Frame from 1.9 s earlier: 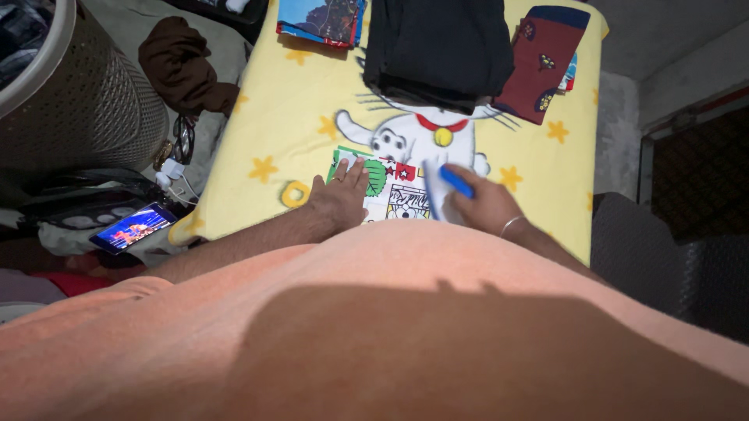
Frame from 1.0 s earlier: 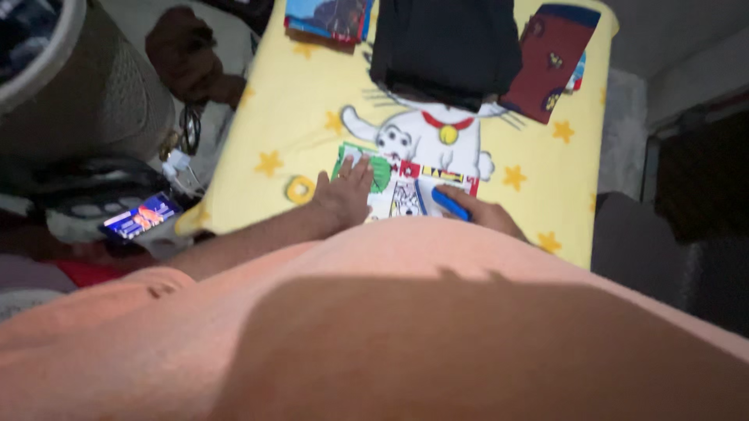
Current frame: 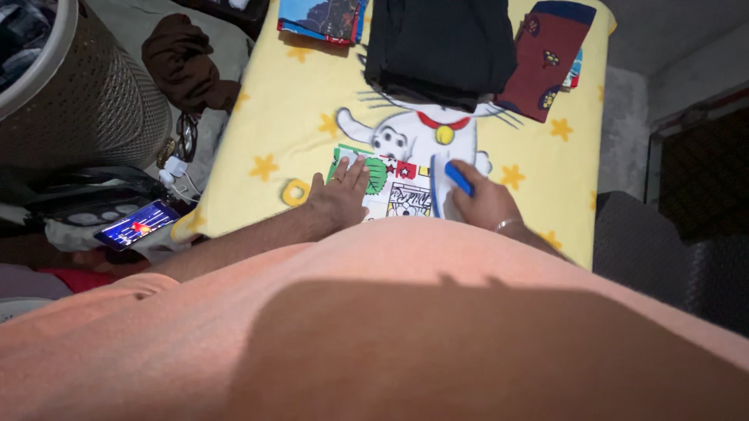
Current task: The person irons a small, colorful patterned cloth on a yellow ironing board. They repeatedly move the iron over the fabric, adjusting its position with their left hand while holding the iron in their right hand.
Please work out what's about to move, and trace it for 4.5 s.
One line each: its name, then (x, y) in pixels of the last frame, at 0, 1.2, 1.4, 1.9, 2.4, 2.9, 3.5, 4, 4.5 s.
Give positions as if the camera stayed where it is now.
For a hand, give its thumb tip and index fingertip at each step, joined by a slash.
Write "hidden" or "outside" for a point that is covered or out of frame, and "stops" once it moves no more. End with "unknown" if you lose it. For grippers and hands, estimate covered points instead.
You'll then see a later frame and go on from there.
blue and white iron: (453, 189) (460, 187) (460, 186) (448, 190) (451, 189) (450, 190) (428, 194) (438, 196) (454, 200)
right hand: (456, 193)/(456, 164) (460, 184)/(461, 154) (461, 185)/(463, 155) (450, 192)/(449, 162) (450, 189)/(450, 156) (450, 189)/(450, 157) (437, 203)/(428, 172) (445, 208)/(441, 177) (458, 212)/(452, 182)

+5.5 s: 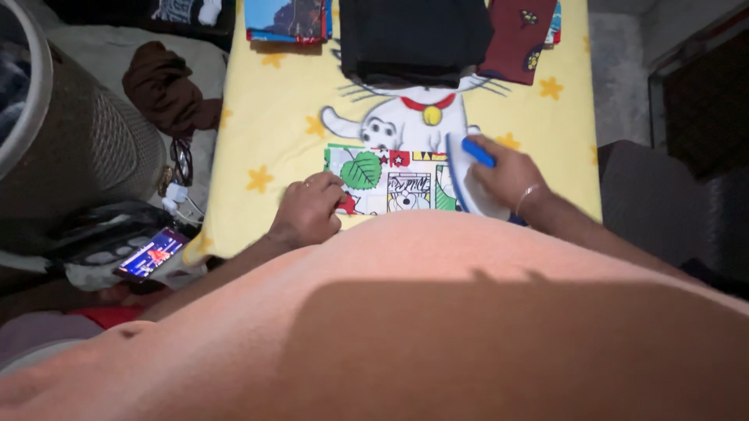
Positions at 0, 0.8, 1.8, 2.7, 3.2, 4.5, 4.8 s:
blue and white iron: (476, 177) (511, 186) (440, 163) (413, 173) (364, 170) (418, 158) (416, 158)
small colorful patterned cloth: (396, 181) (450, 184) (376, 162) (366, 164) (338, 174) (375, 156) (375, 158)
left hand: (330, 214)/(339, 202) (433, 160)/(424, 146) (326, 146)/(308, 125) (319, 179)/(311, 142) (318, 190)/(304, 174) (320, 179)/(313, 174) (322, 175)/(307, 170)
right hand: (475, 171)/(472, 141) (518, 192)/(523, 162) (447, 162)/(441, 131) (404, 165)/(395, 138) (354, 159)/(339, 132) (413, 145)/(409, 115) (406, 151)/(397, 120)

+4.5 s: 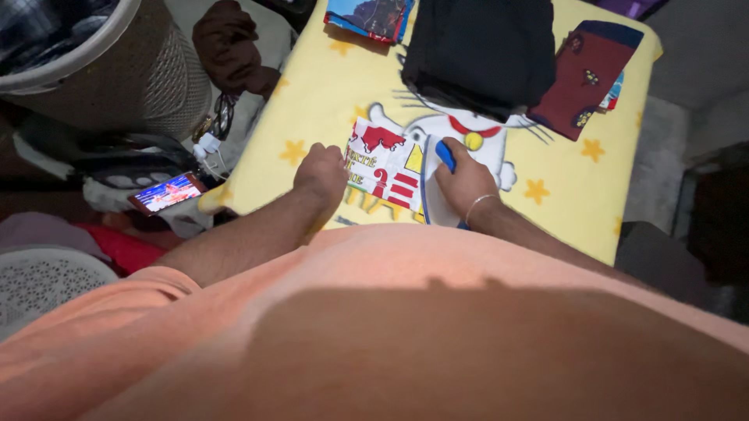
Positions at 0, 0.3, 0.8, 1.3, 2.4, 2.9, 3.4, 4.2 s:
blue and white iron: (444, 181) (442, 181) (425, 181) (444, 183) (424, 178) (426, 176) (426, 177) (413, 187)
small colorful patterned cloth: (404, 167) (402, 169) (391, 169) (405, 176) (393, 173) (392, 171) (392, 171) (381, 168)
left hand: (345, 172)/(339, 166) (347, 170)/(335, 160) (349, 180)/(337, 180) (352, 180)/(342, 184) (350, 178)/(341, 180) (348, 177)/(340, 181) (346, 177)/(337, 181) (348, 178)/(335, 186)
right hand: (443, 168)/(448, 139) (434, 171)/(435, 140) (420, 171)/(417, 143) (438, 172)/(439, 144) (423, 175)/(423, 147) (422, 169)/(425, 140) (419, 170)/(424, 141) (410, 180)/(402, 152)

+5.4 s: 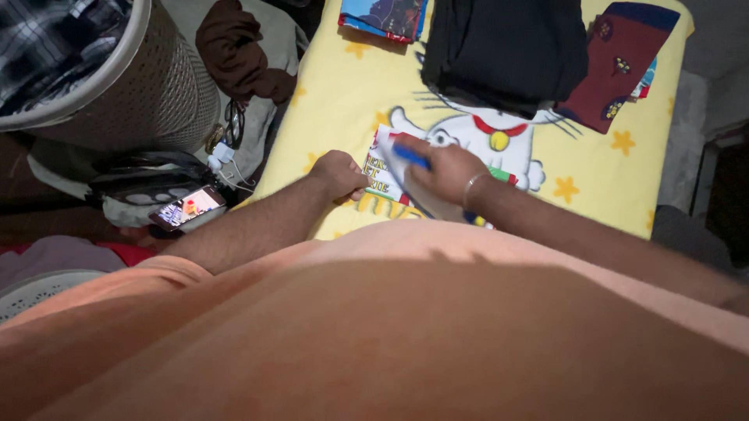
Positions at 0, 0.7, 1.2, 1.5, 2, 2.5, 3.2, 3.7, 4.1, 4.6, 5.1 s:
blue and white iron: (417, 174) (429, 175) (421, 180) (450, 173) (453, 180) (477, 182) (482, 183) (477, 183) (476, 189) (489, 208) (591, 228)
small colorful patterned cloth: (390, 173) (399, 172) (398, 169) (414, 172) (414, 171) (428, 174) (430, 171) (428, 172) (428, 168) (430, 166) (488, 170)
left hand: (369, 181)/(359, 189) (365, 177)/(363, 187) (369, 178)/(361, 188) (370, 178)/(362, 187) (368, 175)/(362, 184) (367, 177)/(361, 184) (367, 173)/(360, 184) (375, 179)/(357, 189) (369, 174)/(355, 171) (357, 165)/(346, 162) (491, 188)/(487, 173)
right hand: (412, 174)/(398, 145) (427, 171)/(422, 141) (420, 180)/(412, 150) (445, 165)/(442, 134) (449, 175)/(445, 143) (474, 175)/(477, 144) (479, 179)/(480, 149) (471, 172)/(473, 140) (474, 179)/(472, 146) (485, 199)/(481, 164) (591, 211)/(610, 186)

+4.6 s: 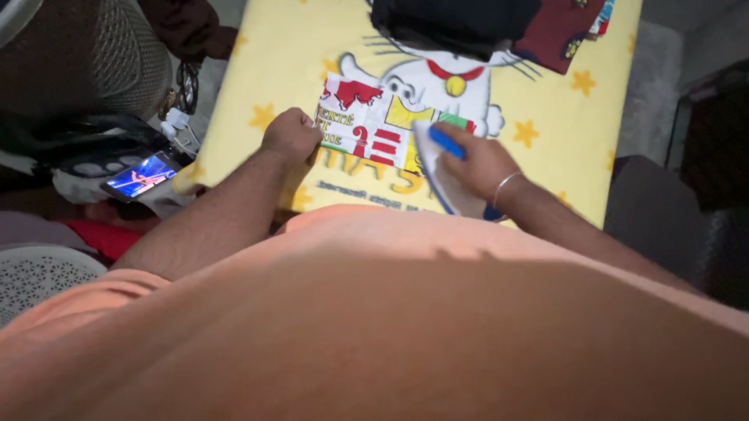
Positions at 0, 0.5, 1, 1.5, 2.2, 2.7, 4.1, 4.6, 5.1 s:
blue and white iron: (449, 167) (546, 180) (554, 186) (440, 145) (440, 156) (446, 151) (441, 152) (442, 150) (435, 150)
small colorful patterned cloth: (394, 131) (447, 129) (438, 134) (405, 148) (408, 152) (413, 152) (409, 144) (408, 139) (405, 144)
left hand: (319, 133)/(309, 131) (450, 147)/(446, 131) (463, 167)/(452, 160) (390, 145)/(379, 121) (402, 135)/(394, 132) (413, 144)/(404, 151) (401, 154)/(392, 167) stops
right hand: (444, 157)/(440, 123) (546, 163)/(565, 137) (552, 168)/(573, 139) (434, 119)/(437, 80) (434, 133)/(438, 98) (440, 131)/(446, 96) (433, 133)/(434, 98) (434, 133)/(436, 99) (427, 137)/(422, 102)

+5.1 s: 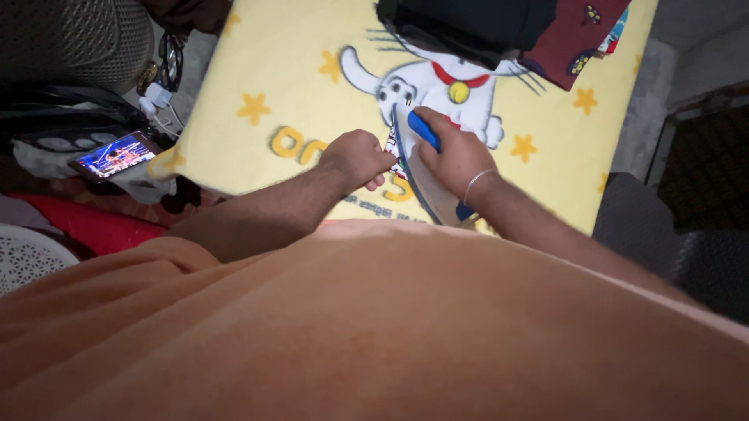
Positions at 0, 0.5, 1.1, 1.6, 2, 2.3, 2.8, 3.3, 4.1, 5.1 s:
blue and white iron: (427, 161) (425, 162) (423, 160) (448, 153) (447, 152) (447, 156) (448, 160) (449, 161) (449, 161) (430, 156)
small colorful patterned cloth: (397, 151) (393, 148) (394, 144) (413, 142) (412, 141) (411, 143) (411, 145) (410, 146) (410, 146) (396, 147)
right hand: (420, 147)/(419, 109) (417, 150)/(417, 111) (416, 151)/(417, 112) (442, 139)/(448, 102) (441, 138)/(449, 101) (442, 139)/(449, 101) (442, 138)/(452, 100) (443, 139)/(452, 101) (443, 140)/(453, 103) (420, 137)/(417, 99)

